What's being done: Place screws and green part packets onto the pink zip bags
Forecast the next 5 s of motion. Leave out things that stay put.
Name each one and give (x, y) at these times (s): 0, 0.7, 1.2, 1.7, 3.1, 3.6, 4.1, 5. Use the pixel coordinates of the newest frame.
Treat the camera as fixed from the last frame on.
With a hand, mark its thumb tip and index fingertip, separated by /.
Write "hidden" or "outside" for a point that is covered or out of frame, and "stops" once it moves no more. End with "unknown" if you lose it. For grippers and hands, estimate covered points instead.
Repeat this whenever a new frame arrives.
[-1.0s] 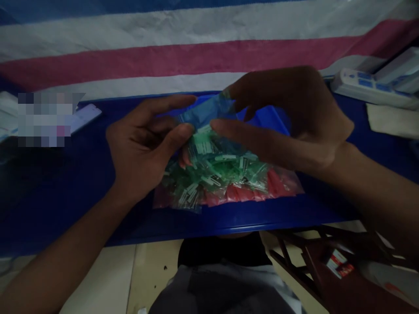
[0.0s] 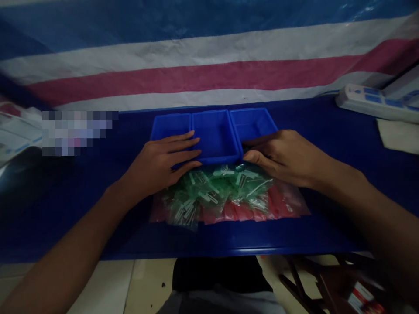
green packet of screws and plugs: hidden hidden (230, 159) (213, 158) hidden hidden hidden hidden
green packet of screws and plugs: hidden hidden hidden hidden hidden (213, 152) (234, 161) (249, 137)
left hand: (201, 164)/(204, 156) (194, 159)/(208, 151) (201, 165)/(236, 140) (204, 171)/(213, 129) (192, 146)/(207, 145) (187, 149)/(213, 125) (203, 164)/(225, 146) (186, 146)/(201, 153)

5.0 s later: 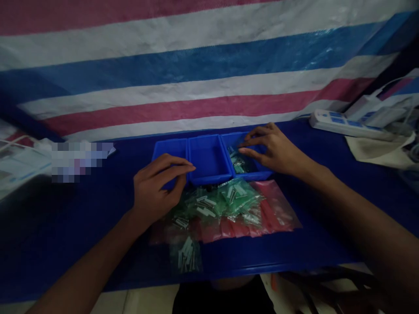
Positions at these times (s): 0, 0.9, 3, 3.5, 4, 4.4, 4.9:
green packet of screws and plugs: (236, 194) (232, 180) (238, 172) hidden hidden hidden hidden
green packet of screws and plugs: (187, 256) (187, 256) hidden (236, 166) (224, 159) (246, 147) (241, 160)
left hand: (185, 168)/(198, 173) (192, 174)/(212, 166) unknown
right hand: (239, 150)/(238, 151) (237, 175)/(222, 176) (238, 179)/(220, 154) (238, 166)/(244, 158) (239, 181)/(221, 168) (253, 144)/(249, 125) (246, 150)/(235, 147)

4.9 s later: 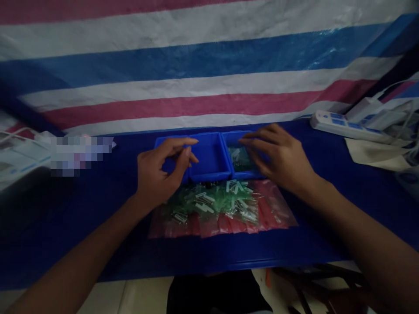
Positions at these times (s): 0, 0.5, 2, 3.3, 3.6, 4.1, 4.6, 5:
green packet of screws and plugs: hidden hidden (212, 183) (246, 146) (241, 149) (233, 156) stops
left hand: (190, 150)/(199, 142) (185, 163)/(198, 161) (211, 187)/(221, 171) (197, 163)/(203, 175) (197, 163)/(202, 179) (191, 159)/(195, 171) (201, 181)/(202, 166) (200, 180)/(203, 166)
right hand: (245, 148)/(234, 145) (241, 161)/(239, 157) (224, 181)/(224, 169) (252, 136)/(246, 139) (250, 138)/(243, 140) (234, 158)/(232, 157) (230, 179)/(224, 172) (207, 224)/(197, 196)

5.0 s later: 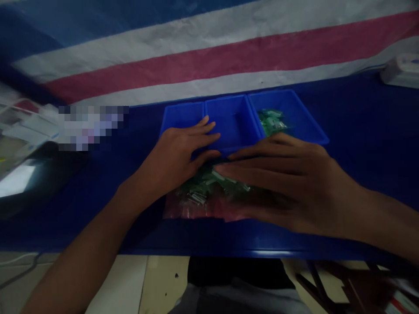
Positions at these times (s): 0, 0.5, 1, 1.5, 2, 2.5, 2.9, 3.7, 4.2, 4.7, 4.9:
green packet of screws and plugs: (226, 177) (252, 143) (248, 138) (247, 150) (260, 143) (298, 100) (267, 130) (278, 117) stops
green packet of screws and plugs: hidden hidden hidden hidden hidden hidden hidden (269, 150) (267, 149) (278, 143) (269, 167)
left hand: (220, 155)/(224, 138) (229, 146)/(263, 121) (242, 142)/(249, 131) (221, 127)/(236, 102) (244, 152)/(264, 151) (222, 135)/(263, 94) (220, 142)/(259, 133) (219, 138)/(243, 120) (251, 157)/(261, 146) unknown
right hand: (234, 208)/(221, 173) (262, 139)/(259, 136) (270, 155)/(264, 97) (279, 149)/(254, 142) (292, 144)/(270, 106) (324, 87)/(320, 60) (274, 125)/(267, 118) (277, 151)/(259, 146) (280, 147)/(272, 130) (282, 142)/(292, 101) (284, 139)/(262, 139)

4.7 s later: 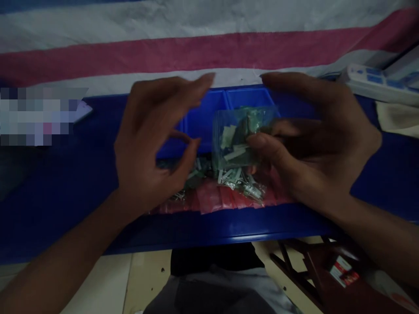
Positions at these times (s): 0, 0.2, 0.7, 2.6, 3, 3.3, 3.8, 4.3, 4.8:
green packet of screws and plugs: (239, 138) (230, 160) (244, 111) (244, 109) (244, 109) hidden hidden hidden hidden
green packet of screws and plugs: hidden hidden hidden (218, 140) (225, 148) (259, 92) (240, 120) stops
green packet of screws and plugs: hidden hidden hidden hidden hidden (221, 167) (221, 167) (223, 170) (230, 135)
right hand: (245, 136)/(252, 97) (246, 134)/(228, 133) (259, 108)/(262, 73) (241, 137)/(222, 136) (243, 141)/(229, 138) (263, 79)/(262, 68) (243, 111)/(234, 114) (216, 185)/(205, 158) (244, 138)/(226, 131)

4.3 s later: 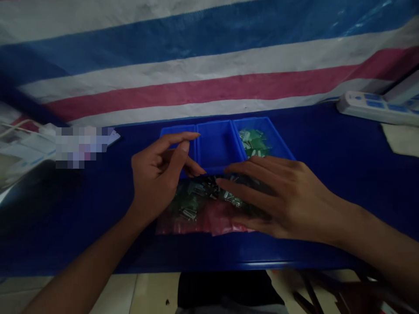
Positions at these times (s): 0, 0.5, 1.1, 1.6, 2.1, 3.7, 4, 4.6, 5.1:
green packet of screws and plugs: (234, 194) (239, 167) (235, 168) (247, 157) (235, 181) (255, 149) (255, 149) hidden hidden
green packet of screws and plugs: hidden hidden hidden hidden hidden (261, 180) (263, 175) (234, 177) (266, 135)
left hand: (196, 139)/(202, 135) (218, 168)/(240, 162) (224, 171)/(236, 166) (222, 174)/(246, 164) (221, 170)/(232, 174) (192, 132)/(202, 148) (188, 132)/(202, 147) (231, 179)/(242, 184) (216, 163)/(232, 171)
right hand: (228, 208)/(218, 182) (251, 167)/(236, 162) (250, 164)/(242, 146) (245, 163)/(253, 160) (245, 172)/(234, 151) (260, 181)/(274, 181) (269, 181)/(262, 174) (244, 185)/(236, 162) (273, 126)/(267, 116)

